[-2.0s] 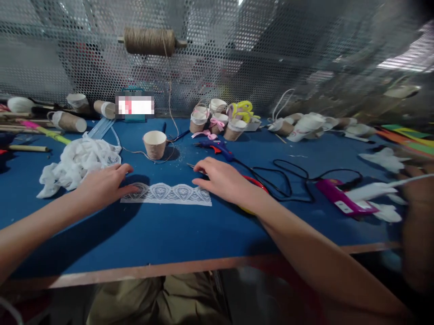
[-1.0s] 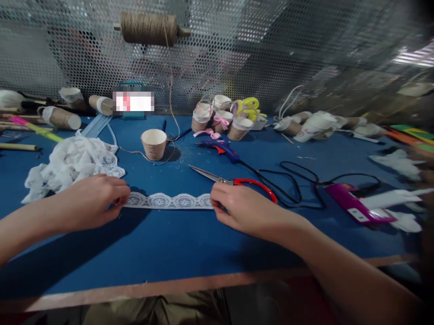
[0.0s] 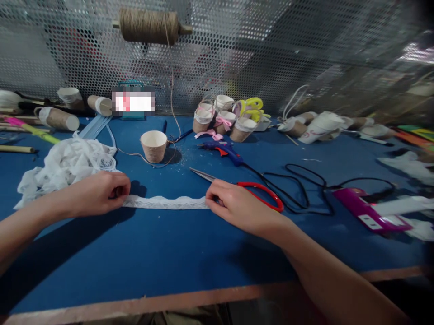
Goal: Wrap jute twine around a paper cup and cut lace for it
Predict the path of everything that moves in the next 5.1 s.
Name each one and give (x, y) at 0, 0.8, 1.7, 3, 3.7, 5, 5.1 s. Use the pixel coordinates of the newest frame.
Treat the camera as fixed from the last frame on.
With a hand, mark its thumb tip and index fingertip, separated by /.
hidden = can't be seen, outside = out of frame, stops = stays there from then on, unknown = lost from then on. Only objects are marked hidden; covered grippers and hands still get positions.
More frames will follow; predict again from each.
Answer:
left hand: (123, 194)/(121, 200) (125, 190)/(131, 185) (168, 263)/(177, 205) (163, 249)/(172, 196) (159, 241)/(166, 192) (137, 173)/(136, 178) (127, 156)/(131, 165)
right hand: (210, 199)/(211, 208) (207, 192)/(204, 189) (181, 246)/(181, 198) (184, 245)/(185, 193) (179, 247)/(180, 193) (153, 252)/(155, 189) (120, 258)/(122, 194)

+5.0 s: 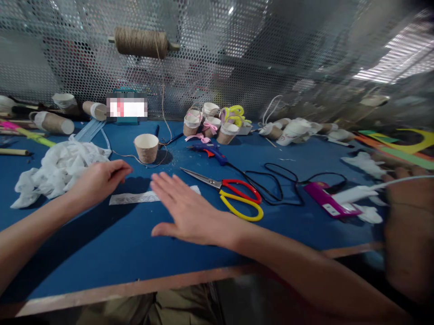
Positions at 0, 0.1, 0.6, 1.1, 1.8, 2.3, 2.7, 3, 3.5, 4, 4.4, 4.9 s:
white lace strip: (151, 196) (151, 196) (151, 196) (167, 195) (158, 196) (152, 180) (147, 155) (147, 158) (146, 157) (146, 155) (148, 155) (144, 150)
red and yellow scissors: (222, 186) (222, 186) (222, 186) (222, 186) (222, 186) (222, 186) (222, 186) (222, 186) (222, 186) (220, 185) (215, 189) (209, 211)
left hand: (132, 170)/(131, 176) (123, 155)/(126, 164) (126, 164)/(124, 163) (137, 196)/(134, 201) (133, 190)/(134, 188) (127, 157)/(126, 157) (143, 127)/(143, 124) (138, 131)/(130, 133) (159, 172)/(153, 177) (159, 170)/(148, 178) (160, 176)/(153, 177) (155, 167)/(150, 168)
right hand: (147, 237)/(149, 185) (118, 243)/(118, 189) (131, 187)/(129, 175) (195, 194)/(193, 197) (181, 200)/(185, 203) (174, 193)/(178, 196) (154, 177)/(156, 179) (155, 179)/(155, 181) (157, 179)/(158, 184) (236, 198)/(224, 177) (219, 189)/(199, 192) (229, 194)/(194, 224)

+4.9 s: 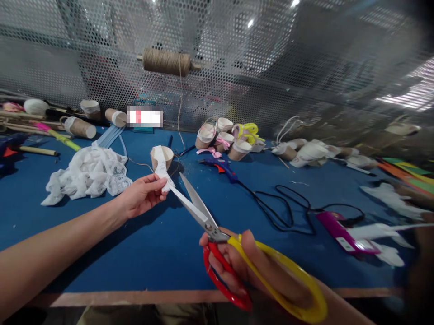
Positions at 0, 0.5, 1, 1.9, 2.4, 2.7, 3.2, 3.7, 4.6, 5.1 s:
red and yellow scissors: (222, 238) (223, 240) (222, 238) (204, 236) (202, 235) (201, 235) (200, 238) (198, 237) (197, 238) (199, 241)
left hand: (169, 181)/(164, 182) (168, 179)/(165, 180) (170, 180)/(165, 181) (174, 186)/(172, 180) (174, 188)/(172, 189) (174, 188)/(169, 191) (176, 191)/(172, 193) (179, 193)/(173, 195) (179, 194)/(174, 196) (181, 196)/(176, 192)
right hand: (242, 223)/(204, 245) (244, 223)/(206, 246) (243, 223)/(205, 245) (221, 220)/(185, 242) (217, 217)/(185, 239) (218, 218)/(183, 240) (215, 221)/(182, 242) (207, 220)/(182, 241) (206, 222)/(184, 246) (216, 220)/(183, 248)

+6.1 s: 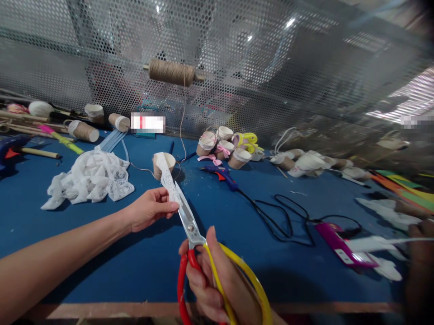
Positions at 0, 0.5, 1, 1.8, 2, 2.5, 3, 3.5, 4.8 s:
red and yellow scissors: (197, 243) (196, 240) (196, 236) (193, 231) (194, 230) (195, 231) (194, 224) (194, 218) (191, 210)
left hand: (184, 206)/(179, 201) (186, 207)/(179, 203) (185, 207)/(179, 204) (174, 186)/(176, 192) (175, 178)/(177, 182) (174, 183)/(173, 183) (176, 184)/(175, 184) (177, 183)/(175, 184) (178, 186)/(178, 183)
right hand: (206, 223)/(182, 250) (211, 220)/(177, 242) (207, 216)/(178, 238) (201, 215)/(177, 235) (202, 214)/(178, 235) (208, 213)/(179, 236) (207, 206)/(180, 227) (203, 202)/(177, 223) (208, 194)/(180, 215)

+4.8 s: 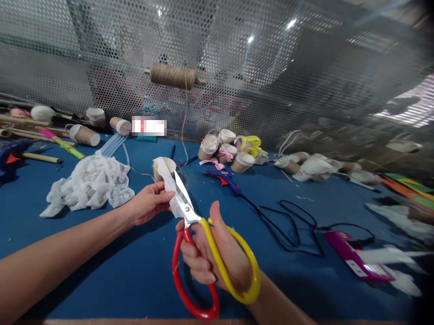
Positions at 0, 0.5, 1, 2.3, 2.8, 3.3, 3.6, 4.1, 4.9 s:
red and yellow scissors: (193, 219) (193, 217) (193, 217) (190, 218) (189, 214) (189, 213) (188, 212) (188, 210) (186, 204)
left hand: (180, 193)/(179, 190) (181, 194)/(179, 192) (181, 196)/(179, 192) (171, 175)/(169, 180) (171, 176)/(169, 182) (170, 177)/(169, 181) (171, 177)/(170, 181) (172, 178)/(169, 181) (171, 181)/(171, 181)
right hand: (210, 202)/(181, 225) (206, 201)/(183, 223) (204, 203)/(184, 224) (201, 202)/(175, 224) (204, 199)/(176, 220) (202, 196)/(180, 220) (200, 196)/(179, 219) (198, 197)/(176, 216) (200, 187)/(175, 209)

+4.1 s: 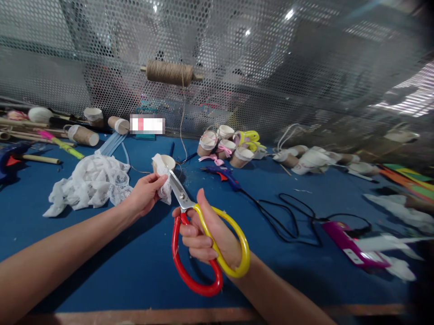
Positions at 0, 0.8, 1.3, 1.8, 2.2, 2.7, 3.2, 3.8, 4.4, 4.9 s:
red and yellow scissors: (188, 206) (186, 200) (187, 199) (185, 198) (185, 200) (184, 200) (184, 201) (183, 205) (188, 214) (188, 217)
left hand: (171, 175)/(169, 178) (171, 178)/(171, 178) (172, 179)/(172, 177) (171, 181)/(171, 179) (166, 165)/(167, 177) (167, 172)/(162, 177) (168, 177)/(162, 179) (164, 166)/(162, 174) (166, 170)/(160, 173) (165, 174)/(163, 170)
right hand: (198, 193)/(177, 211) (200, 183)/(175, 205) (196, 185)/(179, 204) (198, 182)/(177, 205) (197, 184)/(175, 207) (199, 185)/(172, 207) (201, 183)/(174, 207) (198, 188)/(170, 211) (201, 198)/(172, 221) (198, 201)/(173, 221)

